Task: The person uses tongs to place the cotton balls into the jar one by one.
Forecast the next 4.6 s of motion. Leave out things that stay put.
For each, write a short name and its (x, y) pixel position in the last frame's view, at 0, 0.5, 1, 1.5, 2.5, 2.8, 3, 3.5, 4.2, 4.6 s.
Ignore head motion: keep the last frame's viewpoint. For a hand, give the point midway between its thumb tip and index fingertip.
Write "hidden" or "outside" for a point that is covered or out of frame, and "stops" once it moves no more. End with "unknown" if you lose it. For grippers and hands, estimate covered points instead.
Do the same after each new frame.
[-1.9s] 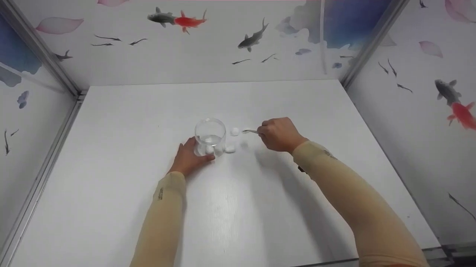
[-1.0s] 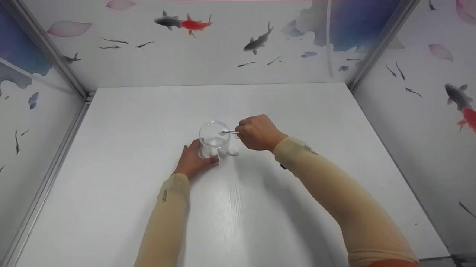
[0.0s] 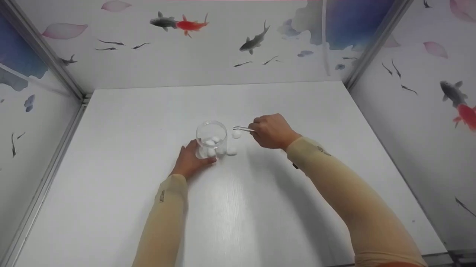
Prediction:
metal tweezers: (246, 129) (248, 142) (245, 147) (242, 150) (247, 148) (253, 143) (255, 142) (256, 132) (241, 124) (232, 132)
white cotton ball: (231, 151) (231, 151) (231, 151) (231, 152) (235, 150) (241, 145) (244, 143) (244, 131) (230, 123) (220, 131)
right hand: (255, 132) (258, 145) (253, 150) (251, 153) (257, 150) (263, 146) (264, 144) (265, 134) (253, 128) (243, 134)

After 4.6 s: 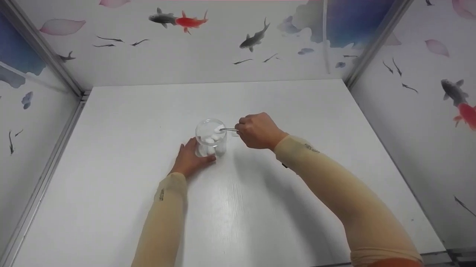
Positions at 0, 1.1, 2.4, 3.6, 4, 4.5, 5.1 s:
metal tweezers: (232, 130) (250, 131) (246, 131) (256, 129) (255, 119) (237, 122) (229, 132)
white cotton ball: (234, 133) (234, 133) (236, 132) (247, 127) (245, 117) (225, 119) (217, 132)
right hand: (243, 132) (259, 134) (256, 135) (266, 132) (265, 123) (248, 126) (240, 135)

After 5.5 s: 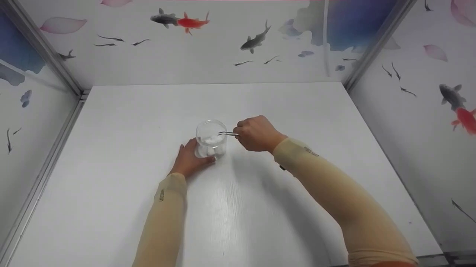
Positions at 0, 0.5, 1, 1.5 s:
metal tweezers: (230, 133) (235, 129) (256, 136) (254, 144)
right hand: (241, 137) (246, 133) (265, 141) (264, 148)

